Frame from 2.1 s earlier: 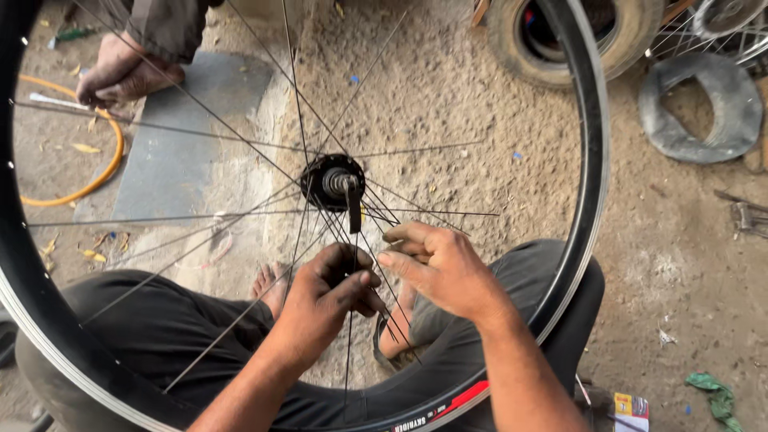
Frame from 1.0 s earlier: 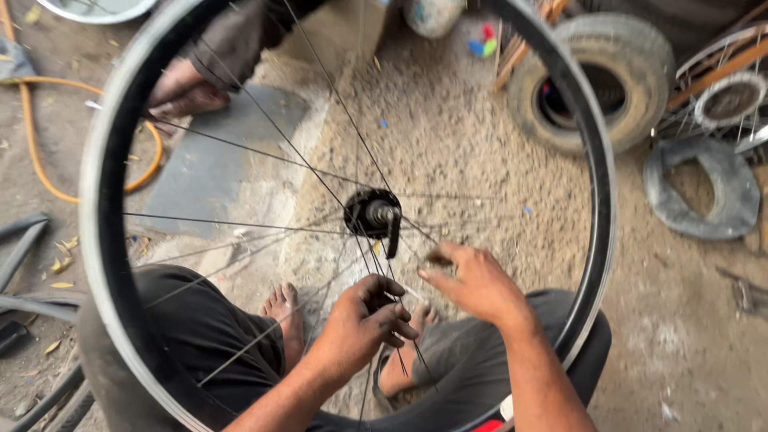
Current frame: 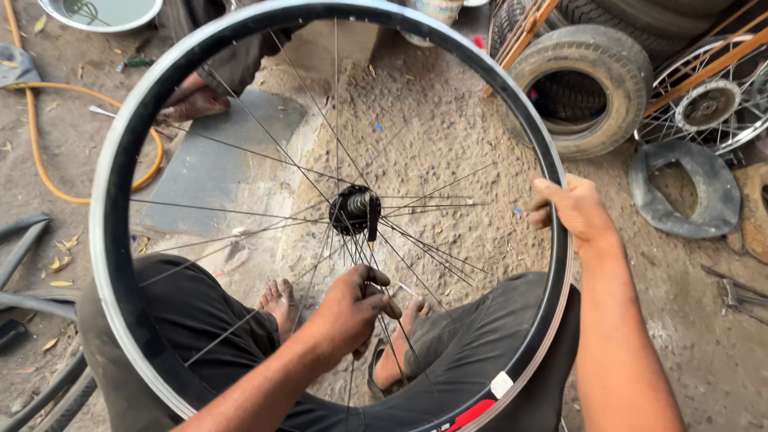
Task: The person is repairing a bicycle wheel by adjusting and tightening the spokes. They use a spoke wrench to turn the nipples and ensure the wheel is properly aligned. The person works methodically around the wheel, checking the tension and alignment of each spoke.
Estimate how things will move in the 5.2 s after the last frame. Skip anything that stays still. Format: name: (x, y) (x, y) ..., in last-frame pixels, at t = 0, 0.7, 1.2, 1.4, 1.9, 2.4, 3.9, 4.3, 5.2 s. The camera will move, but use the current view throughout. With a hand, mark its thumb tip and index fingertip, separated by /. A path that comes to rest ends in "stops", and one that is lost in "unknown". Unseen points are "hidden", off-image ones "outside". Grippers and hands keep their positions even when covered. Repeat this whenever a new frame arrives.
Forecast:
black bicycle wheel with loose spokes: (354, 210) (376, 202) (368, 199) (369, 200) (372, 204) (370, 205) (356, 196) (355, 200) (364, 210)
left hand: (387, 302)/(386, 288) (379, 292)/(377, 287) (378, 295)/(376, 291) (381, 300)/(377, 293) (381, 303)/(376, 293) (377, 305)/(374, 298) (370, 282)/(370, 279) (375, 292)/(374, 286) (362, 294)/(364, 287)
right hand: (543, 180)/(541, 182) (565, 235)/(594, 226) (361, 212)/(359, 170) (372, 202)/(359, 169) (373, 201)/(362, 176) (376, 205)/(366, 180) (287, 30)/outside (287, 42)/(277, 2) (308, 92)/(306, 51)

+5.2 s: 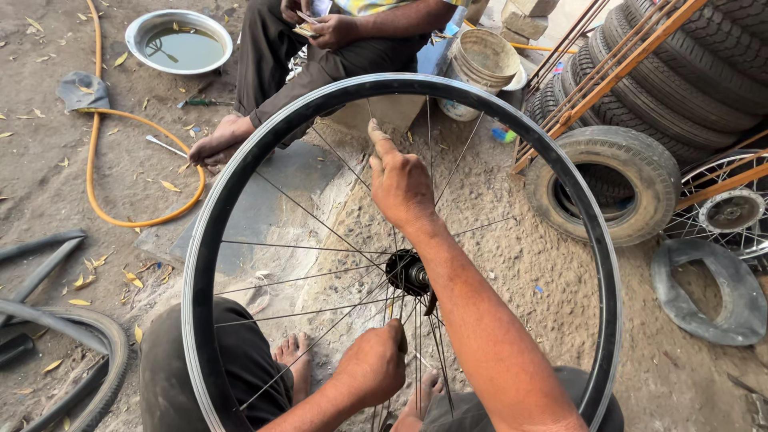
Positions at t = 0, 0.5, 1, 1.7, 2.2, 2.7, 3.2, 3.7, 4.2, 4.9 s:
black bicycle wheel with loose spokes: (408, 272) (403, 266) (400, 261) (399, 259) (418, 258) stops
left hand: (395, 356)/(396, 349) (389, 338)/(391, 335) (390, 332)/(392, 323) (388, 341)/(388, 329) (400, 354)/(399, 339) (393, 349)/(394, 337) (397, 353)/(399, 334) (400, 353)/(399, 334) (406, 347)/(404, 341) (393, 345)/(398, 334)
right hand: (372, 159)/(376, 124) (385, 156)/(389, 118) (384, 153)/(382, 166) (388, 160)/(385, 169) (314, 208)/(323, 194) (303, 194)/(338, 226) (307, 198)/(339, 229) (312, 201)/(345, 231) (311, 205)/(342, 231) (316, 209)/(341, 224)

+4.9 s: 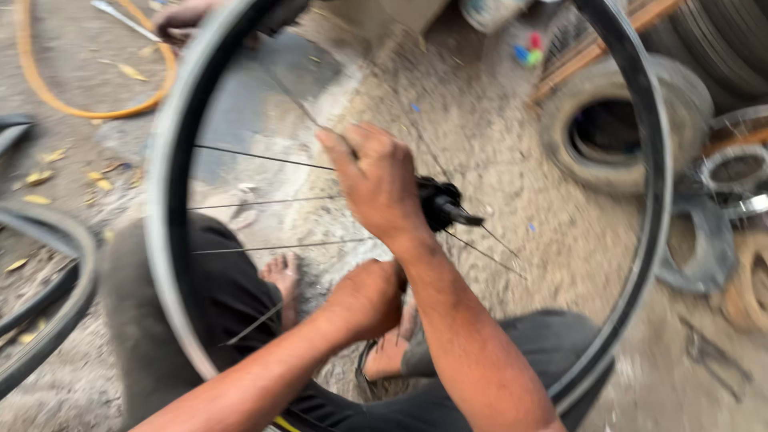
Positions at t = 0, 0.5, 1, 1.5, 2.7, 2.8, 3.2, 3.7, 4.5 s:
black bicycle wheel with loose spokes: (432, 204) (427, 205) (443, 282) (439, 278) (429, 205) (429, 206) (428, 209) (429, 210) (430, 221)
left hand: (391, 298)/(397, 286) (421, 298)/(420, 302) (418, 308)/(423, 307) (412, 301)/(419, 292) (421, 294)/(418, 291) (407, 271)/(411, 273) (400, 270)/(403, 275) (401, 271)/(399, 280) (401, 280)/(400, 289)
right hand: (323, 133)/(351, 157) (478, 231)/(481, 219) (381, 376)/(384, 384) (357, 394)/(361, 405) (378, 357)/(370, 363) (378, 358)/(371, 363) (459, 319)/(447, 313) (430, 253)/(427, 174) (431, 209)/(432, 207)

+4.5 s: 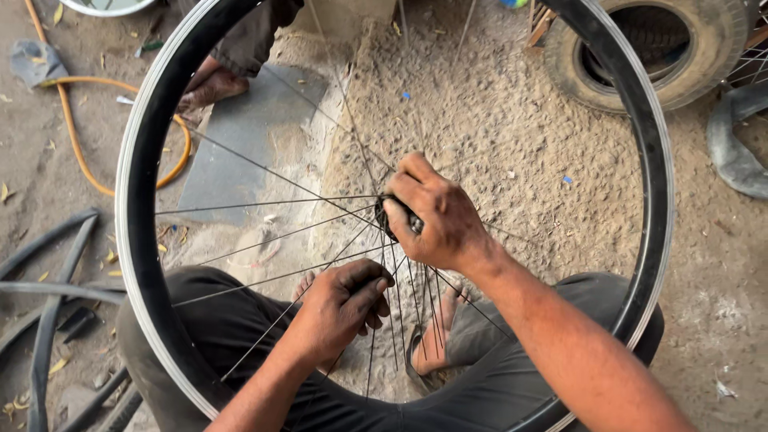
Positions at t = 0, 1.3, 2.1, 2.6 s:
left hand: (385, 284)/(390, 291) (383, 289)/(386, 300) (385, 288)/(384, 296) (382, 290)/(378, 303)
right hand: (391, 206)/(395, 201) (420, 198)/(399, 171) (393, 193)/(383, 159) (368, 233)/(357, 195)

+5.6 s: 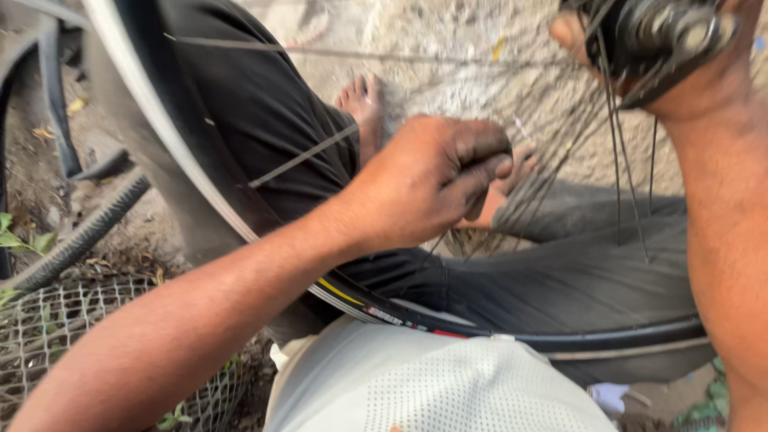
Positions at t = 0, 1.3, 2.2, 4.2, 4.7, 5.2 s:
black bicycle wheel with loose spokes: (636, 36) (640, 67) (627, 74) (603, 116) (569, 121) (630, 52)
left hand: (507, 168)/(487, 176) (522, 206)/(502, 227) (515, 213)/(502, 236) (477, 226)/(461, 219) (471, 234)/(467, 227) (460, 234)/(459, 214)
right hand: (572, 40)/outside (567, 84)/(584, 20) (550, 91)/(581, 59) unknown

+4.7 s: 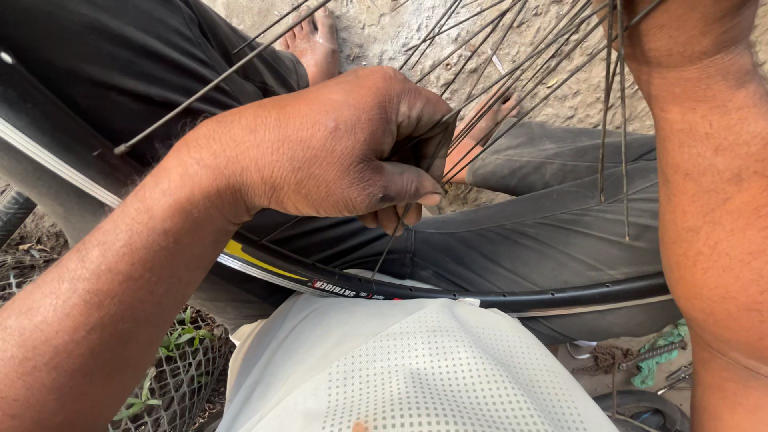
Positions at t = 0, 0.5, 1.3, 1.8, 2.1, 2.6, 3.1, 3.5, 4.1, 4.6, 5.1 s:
black bicycle wheel with loose spokes: (576, 30) outside outside outside outside outside outside outside outside outside outside
left hand: (439, 194)/(435, 184) (426, 194)/(425, 167) unknown

